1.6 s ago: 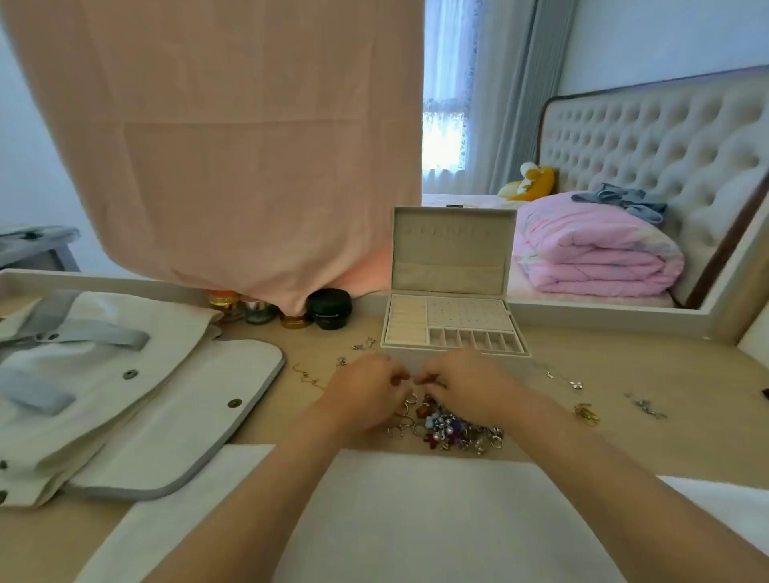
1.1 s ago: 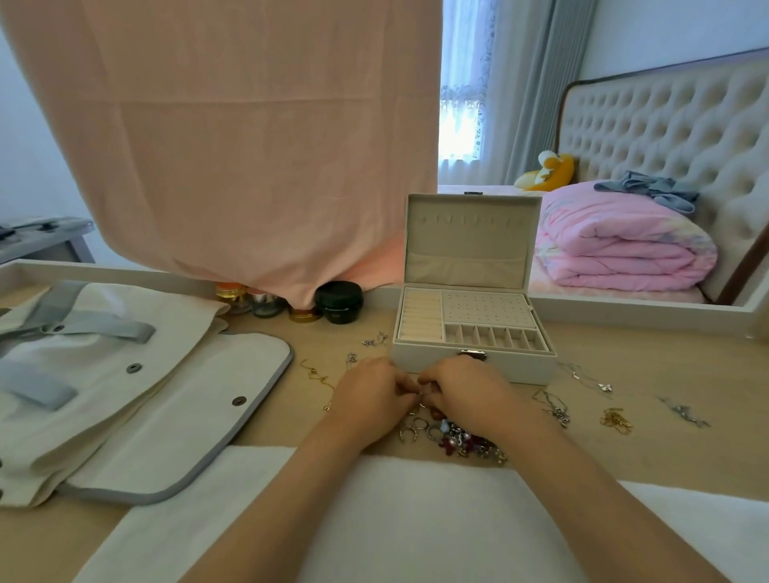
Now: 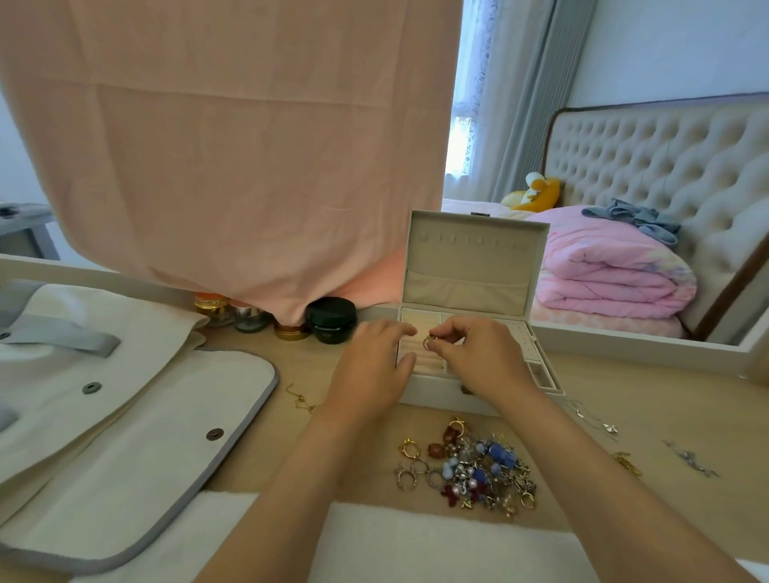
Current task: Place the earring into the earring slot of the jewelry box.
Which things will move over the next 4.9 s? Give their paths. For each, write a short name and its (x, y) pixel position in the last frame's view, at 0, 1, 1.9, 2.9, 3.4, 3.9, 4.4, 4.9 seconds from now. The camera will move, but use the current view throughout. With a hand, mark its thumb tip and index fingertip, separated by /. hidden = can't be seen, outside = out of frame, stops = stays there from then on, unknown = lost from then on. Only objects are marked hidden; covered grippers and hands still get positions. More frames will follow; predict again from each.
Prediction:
gold butterfly ring: (458, 426) (458, 426) (456, 412) (439, 351) (417, 330) (417, 340) (419, 339) (429, 339)
left hand: (415, 348)/(416, 324) (418, 357)/(422, 340) (453, 408)/(470, 407) (433, 350)/(441, 338) (415, 351)/(407, 315) (418, 355)/(415, 320) (420, 357)/(418, 322) (433, 399)/(434, 399)
right hand: (425, 339)/(429, 335) (428, 346)/(421, 343) (457, 403)/(461, 408) (439, 360)/(442, 349) (422, 327)/(424, 325) (425, 338)/(422, 339) (427, 340)/(416, 334) (440, 409)/(429, 408)

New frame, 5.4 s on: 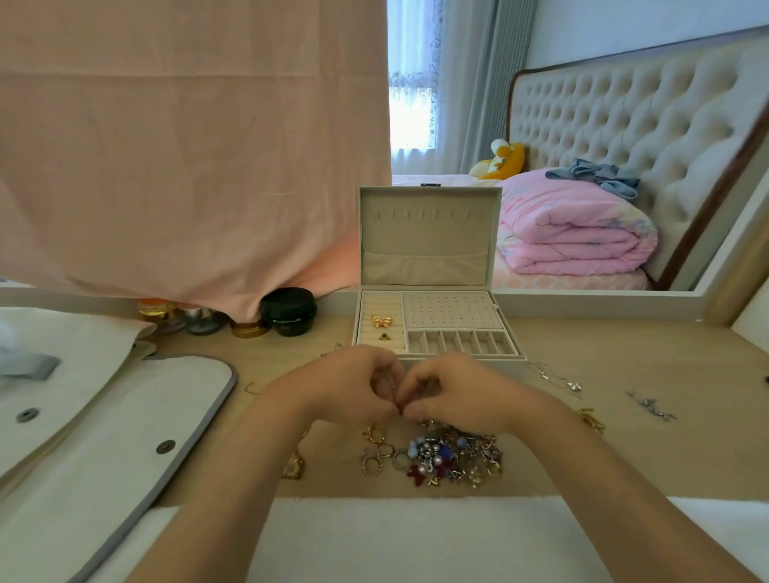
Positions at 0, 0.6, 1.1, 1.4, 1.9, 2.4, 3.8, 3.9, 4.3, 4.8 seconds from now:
amber drop earring: (400, 406) (416, 365) (389, 360) (387, 350) hidden hidden (412, 334) (414, 341) (417, 346) (422, 344)
amber drop earring: (398, 415) (398, 415) (398, 415) (398, 415) (398, 415) (393, 423) (418, 338) (419, 343) (422, 341) (426, 340)
left hand: (396, 413)/(409, 389) (414, 369)/(401, 356) (384, 350)/(400, 341) (380, 346)/(387, 341) (388, 355)/(387, 361) (380, 331)/(388, 331) (414, 327)/(413, 315) (416, 333)/(417, 325) (419, 330)/(422, 328) (418, 340)/(421, 334)
right hand: (402, 411)/(394, 404) (411, 344)/(408, 355) (399, 389)/(392, 361) (398, 382)/(388, 380) (410, 434)/(415, 429) (393, 424)/(394, 416) (416, 327)/(409, 325) (417, 325)/(409, 325) (419, 323)/(409, 328) (419, 322)/(415, 324)

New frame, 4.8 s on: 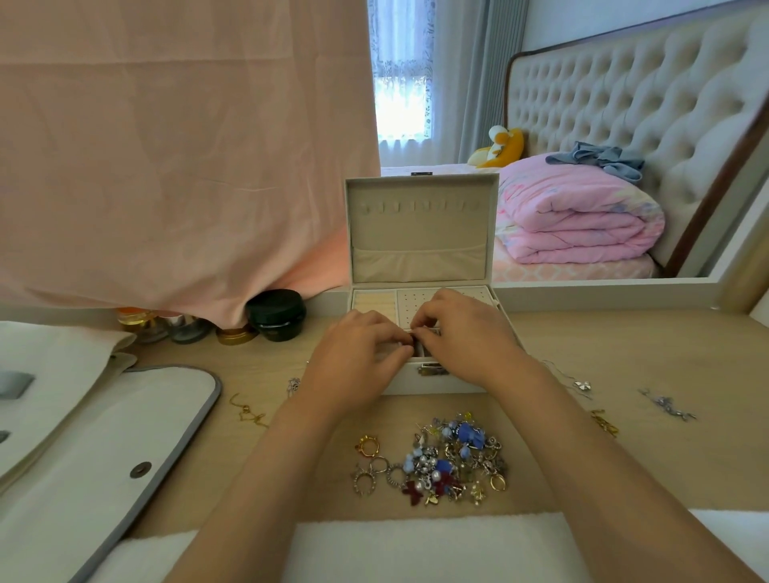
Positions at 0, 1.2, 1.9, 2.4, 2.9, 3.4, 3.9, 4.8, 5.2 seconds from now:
chunky gold ring: (368, 446) (364, 442) (358, 367) (364, 344) (365, 348) (367, 350) stops
thin silver ring: (379, 464) (379, 464) (379, 464) (379, 464) (379, 464) (379, 464) (379, 464) (366, 441) (361, 402)
left hand: (411, 342)/(415, 336) (369, 441)/(364, 426) (353, 372)/(357, 366) (355, 354)/(359, 323) (360, 365)/(367, 327) (362, 366)/(367, 336) (365, 372)/(366, 325) (373, 456)/(374, 435) (353, 408)/(353, 400)
right hand: (413, 322)/(409, 325) (366, 436)/(358, 436) (359, 378)/(354, 372) (365, 343)/(365, 340) (371, 341)/(371, 340) (378, 348)/(364, 348) (384, 355)/(364, 343) (364, 440)/(368, 440) (356, 414)/(366, 405)

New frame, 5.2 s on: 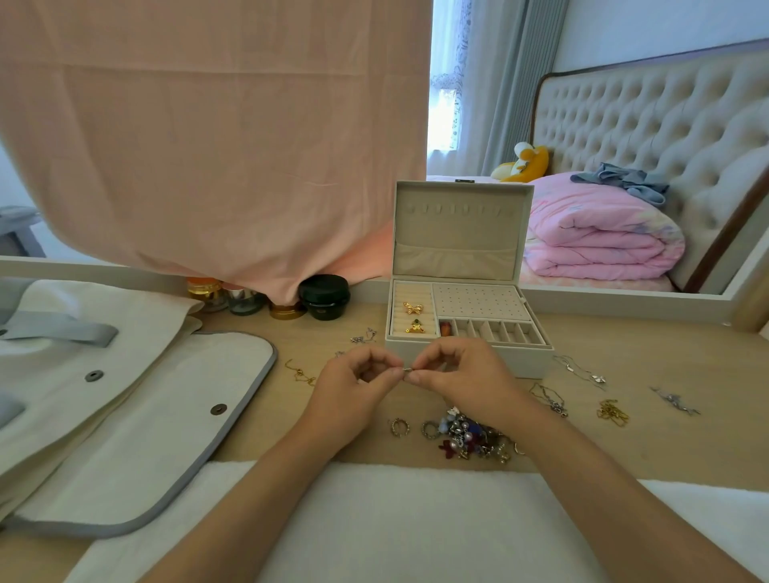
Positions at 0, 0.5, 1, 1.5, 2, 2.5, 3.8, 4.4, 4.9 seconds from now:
thin silver ring: (407, 369) (411, 319) (410, 296) (412, 297) stops
ornate open silver ring: (400, 427) (400, 427) (400, 427) (400, 427) (400, 427) (400, 427) (401, 384) (424, 297) (415, 289)
left hand: (401, 372)/(402, 365) (411, 313)/(408, 312) (402, 305)/(404, 286) (414, 310)/(412, 282) (419, 312)/(412, 288) (408, 330)/(412, 325) (399, 385)/(402, 377) (409, 304)/(413, 289) (418, 308)/(416, 290)
right hand: (404, 377)/(412, 370) (405, 328)/(405, 314) (410, 290)/(411, 285) (419, 295)/(409, 297) (428, 296)/(410, 300) (415, 344)/(404, 338) (401, 387)/(397, 376) (427, 291)/(427, 289) (417, 281)/(415, 279)

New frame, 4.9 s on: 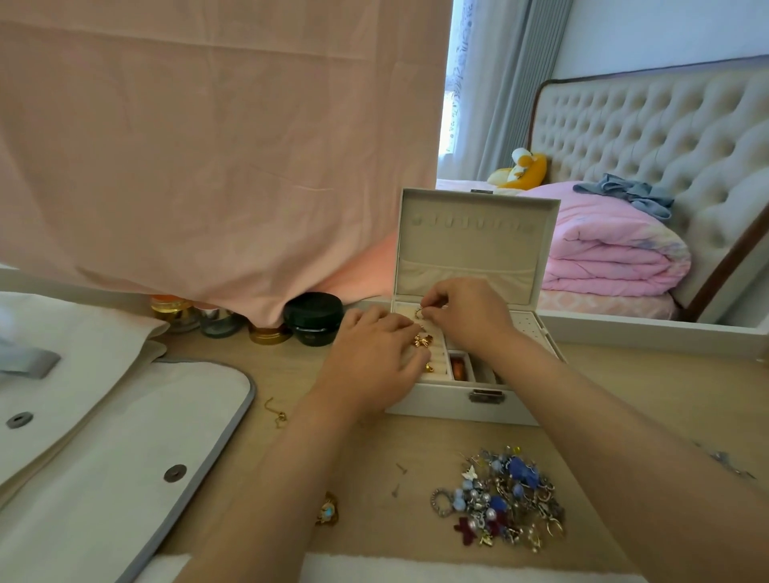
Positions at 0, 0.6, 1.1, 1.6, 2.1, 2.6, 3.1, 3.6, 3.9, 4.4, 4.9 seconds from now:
textured silver band ring: (442, 502) (442, 502) (442, 502) (442, 502) (442, 502) (439, 500) (432, 458) (432, 400) (429, 321) (423, 305) (416, 309)
left hand: (428, 343)/(423, 318) (432, 348)/(431, 333) (423, 339)/(416, 320) (421, 339)/(414, 314) (425, 350)/(418, 338) (430, 482)/(434, 467) (445, 476)/(436, 456) (436, 408)/(432, 396) (431, 326)/(424, 319) (421, 334)/(402, 292) (418, 333)/(394, 298)
right hand: (423, 306)/(421, 303) (430, 307)/(416, 306) (418, 306)/(414, 304) (430, 319)/(407, 314) (432, 354)/(419, 355) (435, 504)/(425, 488) (432, 464)/(433, 460) (433, 400)/(436, 396) (430, 330)/(432, 324) (422, 296)/(419, 296) (416, 301)/(414, 299)

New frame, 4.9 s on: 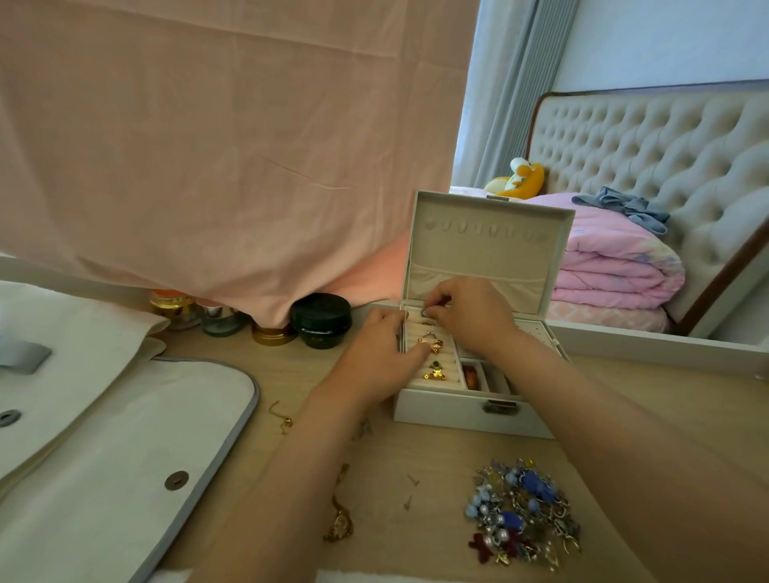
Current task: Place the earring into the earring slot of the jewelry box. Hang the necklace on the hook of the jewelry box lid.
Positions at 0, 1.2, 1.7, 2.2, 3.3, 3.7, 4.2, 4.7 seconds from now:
thin silver pendant necklace: (364, 428) (364, 428) (364, 428) (364, 428) (358, 433) (376, 451) (371, 455) (436, 412)
left hand: (431, 339)/(405, 302) (405, 350)/(395, 312) (334, 425)/(353, 406) (345, 437)/(355, 427) (364, 385)/(372, 402) (403, 350)/(406, 367) (373, 344)/(370, 348) (390, 386)/(406, 393)
right hand: (427, 306)/(425, 304) (427, 330)/(412, 327) (362, 434)/(338, 412) (365, 428)/(362, 422) (386, 390)/(380, 412) (410, 363)/(395, 371) (487, 315)/(506, 354) (474, 312)/(467, 346)

